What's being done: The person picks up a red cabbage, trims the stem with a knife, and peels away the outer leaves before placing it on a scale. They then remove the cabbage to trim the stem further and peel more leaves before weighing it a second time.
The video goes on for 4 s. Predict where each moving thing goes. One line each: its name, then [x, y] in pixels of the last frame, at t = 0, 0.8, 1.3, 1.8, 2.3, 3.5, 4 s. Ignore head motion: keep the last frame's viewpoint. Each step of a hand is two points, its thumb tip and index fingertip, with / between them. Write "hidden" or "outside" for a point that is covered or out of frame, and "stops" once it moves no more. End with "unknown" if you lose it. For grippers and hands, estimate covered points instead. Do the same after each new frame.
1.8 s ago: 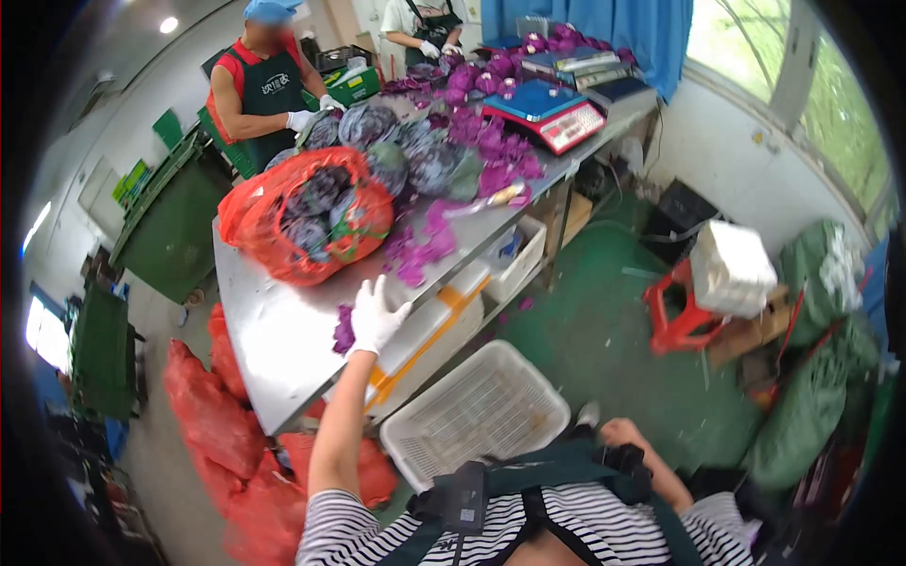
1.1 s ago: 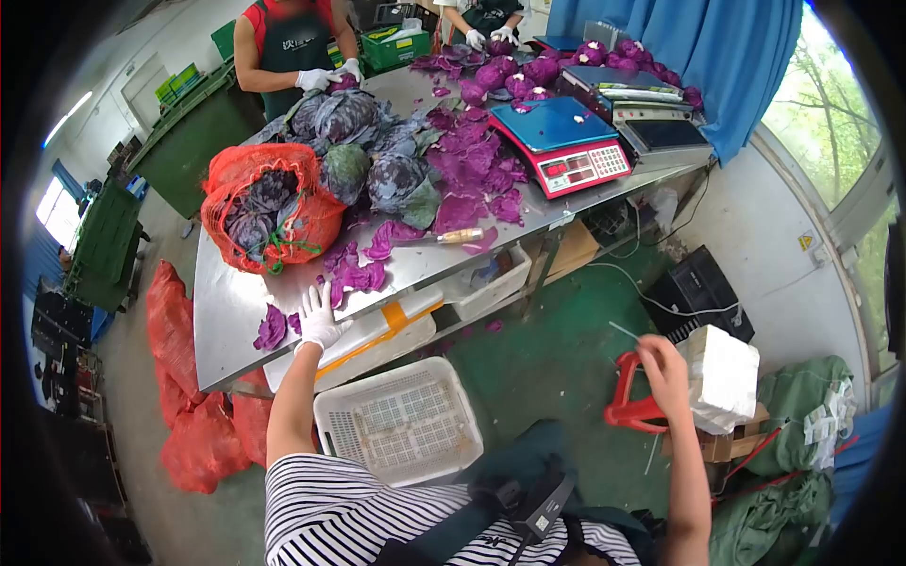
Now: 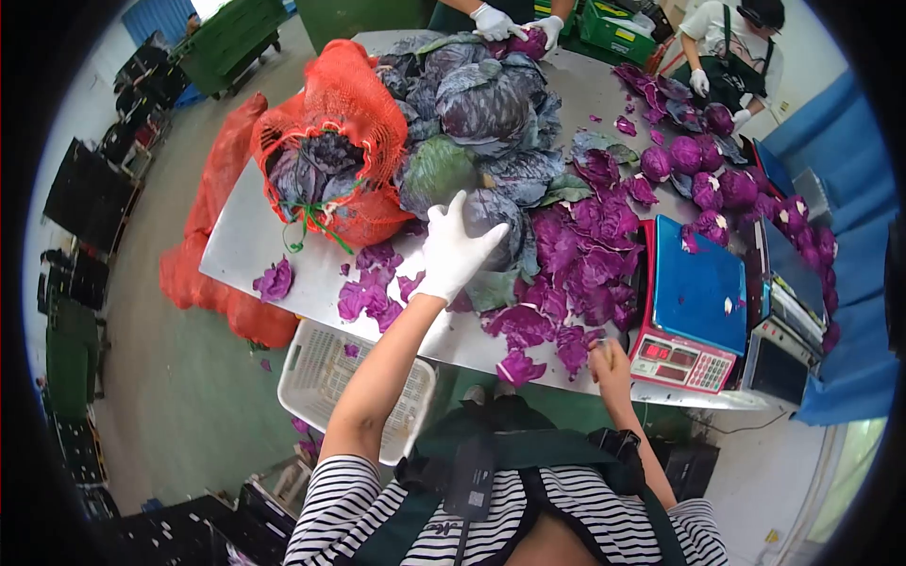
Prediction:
knife with wooden handle: [600, 340] [541, 223] [507, 283] [485, 302] [476, 294] [476, 301] [537, 253]
red cabbage head: [488, 226] [479, 249] [450, 297] [446, 299] [444, 299] [425, 305] [466, 311]
left hand: [500, 233]/[462, 194] [495, 275]/[432, 222] [461, 315]/[428, 259] [459, 317]/[428, 261] [457, 313]/[429, 259] [445, 335]/[385, 286] [462, 317]/[436, 278]
right hand: [592, 351]/[593, 347] [529, 254]/[520, 249] [519, 308]/[521, 306] [501, 336]/[509, 319] [492, 326]/[507, 319] [475, 320]/[470, 316] [541, 269]/[532, 269]

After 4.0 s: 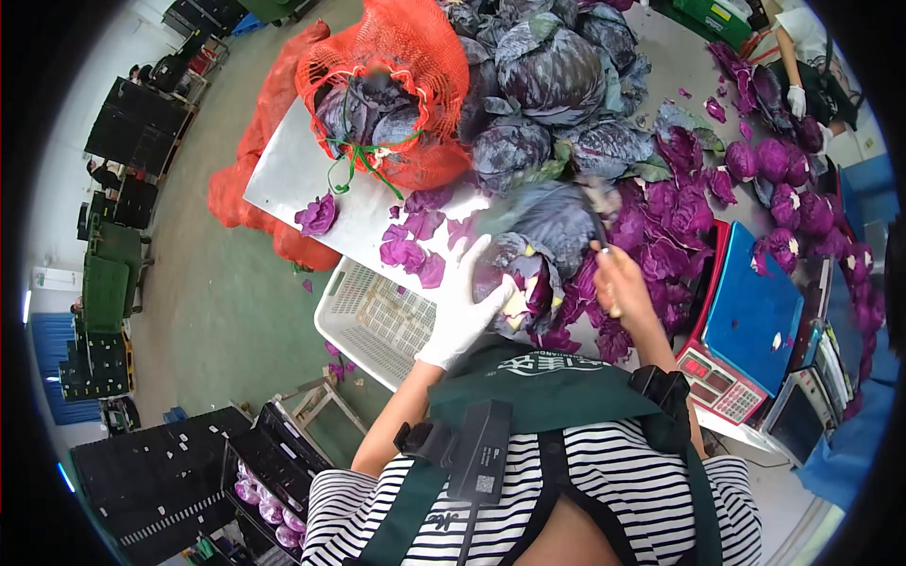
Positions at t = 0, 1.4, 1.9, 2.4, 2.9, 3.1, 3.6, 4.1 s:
knife with wooden handle: [600, 233] [517, 241] [596, 223] [497, 260] [522, 275] [495, 300] [557, 230] [496, 262]
red cabbage head: [512, 280] [498, 274] [494, 296] [480, 288] [484, 286] [481, 284] [489, 287] [487, 296]
large blue-green outer cabbage leaf: [545, 216] [564, 211] stops
left hand: [506, 288]/[486, 242] [500, 292]/[464, 234] [494, 324]/[469, 267] [496, 315]/[449, 249] [499, 311]/[449, 251] [497, 310]/[449, 251] [501, 315]/[454, 254] [501, 327]/[458, 264]
right hand: [601, 252]/[592, 248] [539, 269]/[533, 236] [595, 239]/[591, 220] [502, 299]/[520, 254] [537, 293]/[546, 237] [513, 317]/[515, 259] [557, 253]/[561, 225] [513, 296]/[514, 266]

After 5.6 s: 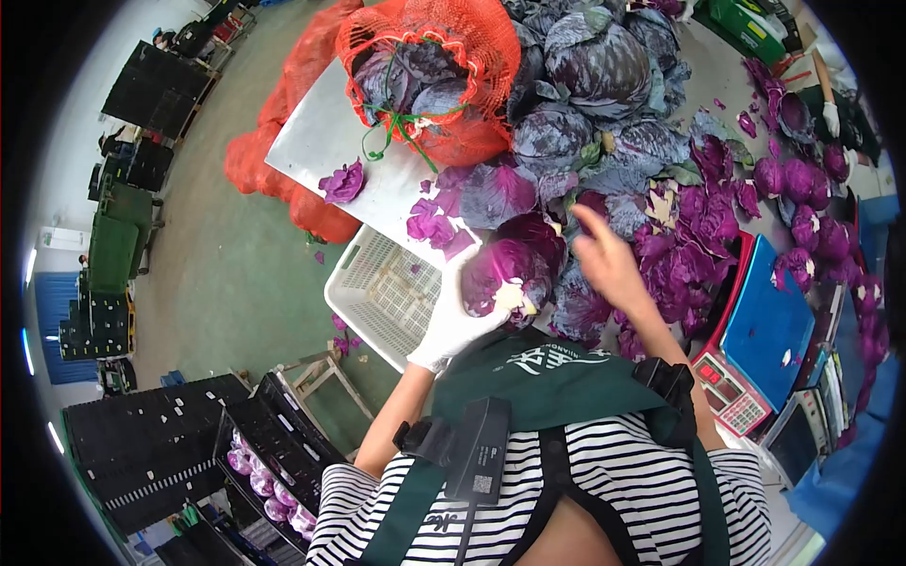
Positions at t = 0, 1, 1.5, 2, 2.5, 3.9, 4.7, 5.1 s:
knife with wooden handle: [572, 229] [525, 274] [607, 207] [556, 275] [555, 291] hidden [580, 250] [628, 227]
red cabbage head: [504, 280] [512, 275] [515, 296] [532, 279] [544, 273] [533, 270] [536, 270] [542, 280]
left hand: [508, 309]/[473, 243] [534, 304]/[494, 241] [516, 337]/[481, 270] [542, 329]/[485, 253] [552, 313]/[520, 236] [520, 269]/[489, 238] [534, 279]/[505, 236] [536, 310]/[530, 255]
right hand: [575, 243]/[575, 219] [547, 296]/[544, 249] [613, 231]/[612, 222] [573, 307]/[582, 259] [567, 320]/[584, 266] [607, 280]/[618, 237] [589, 278]/[588, 250] [619, 237]/[627, 236]

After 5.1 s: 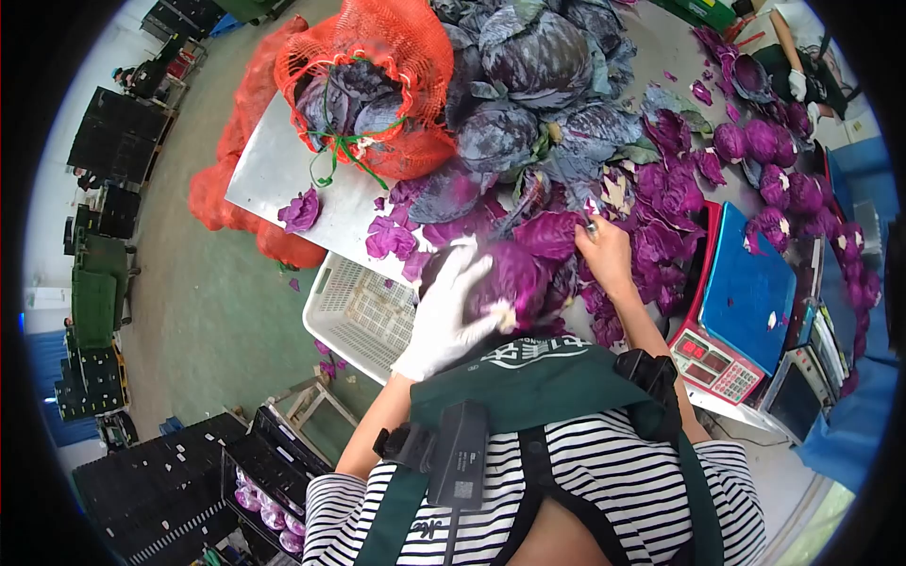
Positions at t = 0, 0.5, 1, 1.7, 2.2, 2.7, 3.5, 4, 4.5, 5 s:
knife with wooden handle: [586, 215] [509, 267] [503, 273] [484, 260] [505, 219] [621, 184] [533, 230] [513, 290] [525, 264] [555, 273]
red cabbage head: [501, 283] [483, 290] [471, 277] [468, 267] [473, 273] [507, 288] [511, 266] [508, 264] [510, 266] [499, 293]
left hand: [500, 314]/[486, 259] [489, 310]/[468, 247] [465, 269]/[426, 236] [468, 272]/[433, 238] [478, 289]/[434, 244] [514, 322]/[472, 247] [525, 307]/[476, 223] [517, 303]/[488, 227] [523, 302]/[486, 231] [517, 322]/[465, 245]
right hand: [578, 226]/[586, 224] [513, 310]/[523, 263] [524, 296]/[529, 244] [501, 282]/[508, 236] [527, 255]/[521, 222] [622, 201]/[608, 214] [557, 261]/[544, 240] [533, 309]/[549, 249] [528, 310]/[544, 255] [545, 278]/[546, 268]

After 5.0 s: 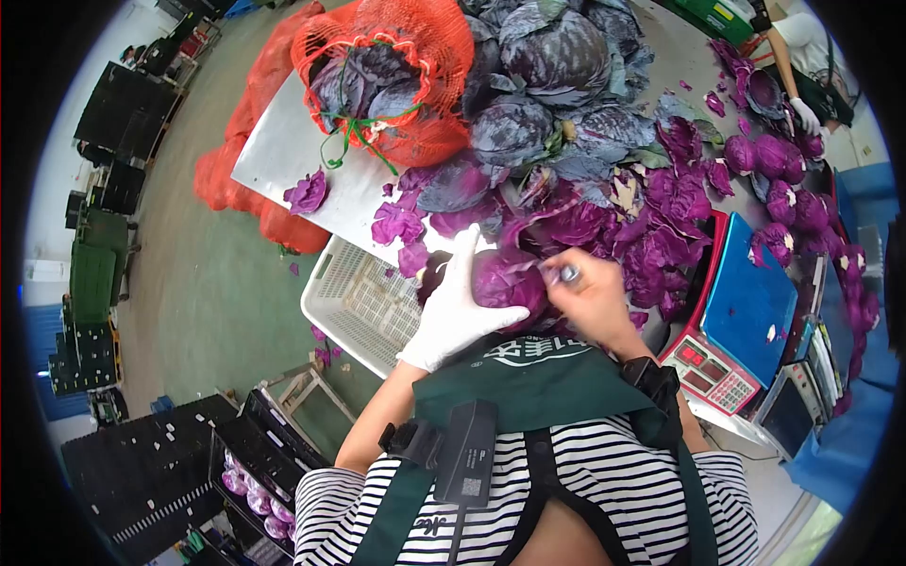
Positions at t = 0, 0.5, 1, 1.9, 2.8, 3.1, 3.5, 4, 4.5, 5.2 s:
knife with wooden handle: [563, 269] [509, 242] [548, 216] [577, 153] [530, 170] [588, 168] [712, 262] [794, 350] [792, 378] [783, 374]
red cabbage head: [505, 286] [514, 288] [524, 295] [447, 225] [453, 209] [451, 195] [635, 243] [766, 324] stops
large purple cabbage leaf: hidden hidden hidden [558, 231] [613, 181] stops
small purple leaf scrap: [756, 249] [756, 249] [756, 249] [756, 249] [756, 249] [756, 249] [756, 249] [756, 249] [743, 193] [788, 227]
left hand: [522, 316]/[473, 235] [549, 313]/[502, 243] [539, 333]/[498, 244] [401, 251]/[419, 220] [391, 206]/[415, 183] [400, 204]/[463, 186] [580, 194]/[592, 217] [776, 314]/[765, 278] [735, 200]/[747, 194] [764, 329]/[797, 265]
right hand: [553, 273]/[554, 263] [523, 294]/[542, 259] [566, 257]/[580, 244] [567, 214]/[582, 215] [501, 204]/[501, 182] [547, 212]/[542, 185] [651, 303]/[699, 261] [787, 350]/[779, 339] [783, 377]/[782, 366] [766, 375]/[770, 366]

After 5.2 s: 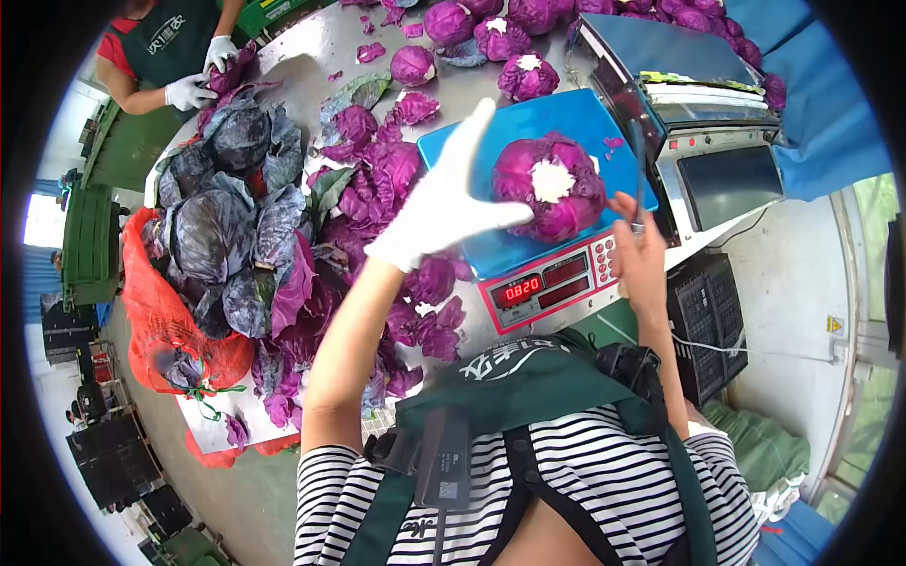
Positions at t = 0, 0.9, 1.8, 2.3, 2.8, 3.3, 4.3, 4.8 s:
knife with wooden handle: [640, 191] [350, 286] [356, 369] [373, 370] [351, 366] [323, 350] [351, 395] [362, 402]
red cabbage head: [549, 187] [360, 377] [367, 372] [366, 368] [367, 368] [373, 374] [368, 389] [370, 392]
left hand: [522, 214]/[486, 108] [376, 422]/[310, 348] [384, 399]/[311, 370] [384, 396]/[317, 367] [387, 394]/[318, 365] [396, 407]/[324, 376] [362, 408]/[332, 377] [370, 413]/[335, 377]
right hand: [613, 223]/[619, 198] [369, 341]/[352, 293] [385, 375]/[347, 342] [407, 371]/[367, 340] [383, 369]/[350, 337] [350, 360]/[339, 338] [374, 389]/[339, 357] [387, 393]/[344, 370]

